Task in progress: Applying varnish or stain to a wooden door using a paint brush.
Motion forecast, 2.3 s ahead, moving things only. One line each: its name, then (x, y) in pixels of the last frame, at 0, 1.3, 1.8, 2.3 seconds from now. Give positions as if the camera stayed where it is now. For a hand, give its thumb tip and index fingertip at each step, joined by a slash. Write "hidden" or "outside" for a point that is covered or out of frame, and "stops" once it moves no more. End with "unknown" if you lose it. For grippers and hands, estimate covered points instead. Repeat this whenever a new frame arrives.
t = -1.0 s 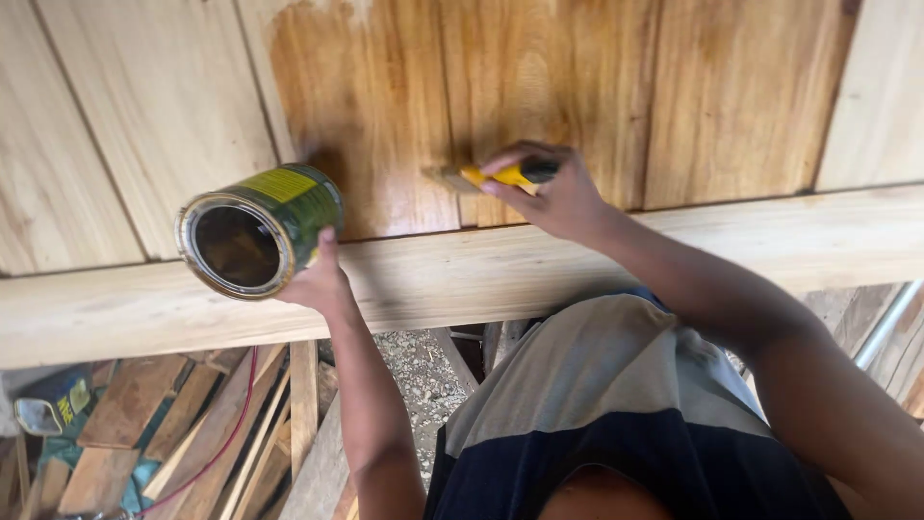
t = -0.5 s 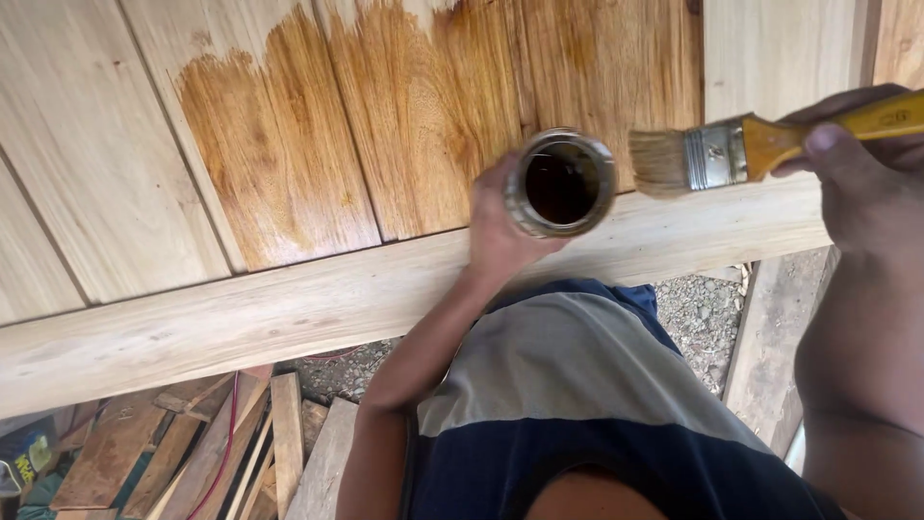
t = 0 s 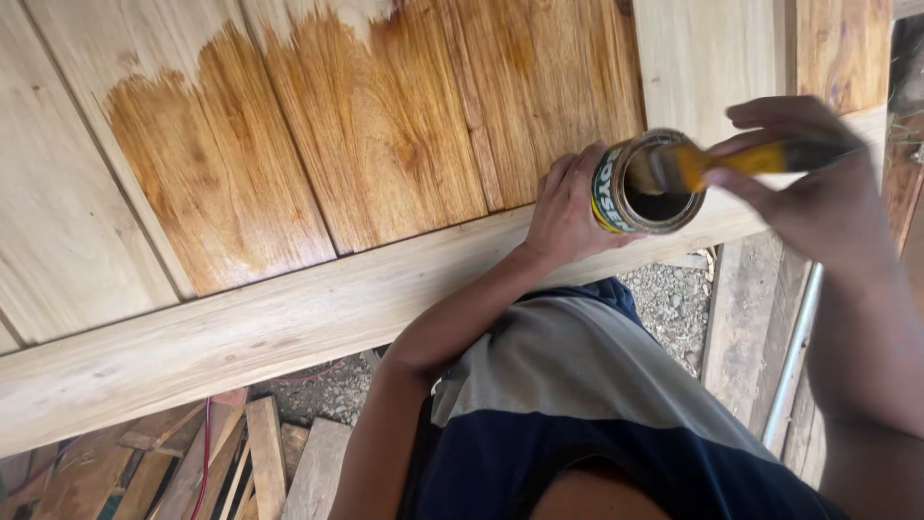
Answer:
open green and yellow varnish can: (647, 183) (512, 273) stops
paint brush with yellow and black handle: (729, 162) (764, 32) hidden hidden
left hand: (635, 239)/(596, 142) (567, 266)/(521, 267) (572, 267)/(539, 267) (574, 264)/(541, 263)
right hand: (703, 174)/(719, 132) (756, 49)/(754, 33) unknown

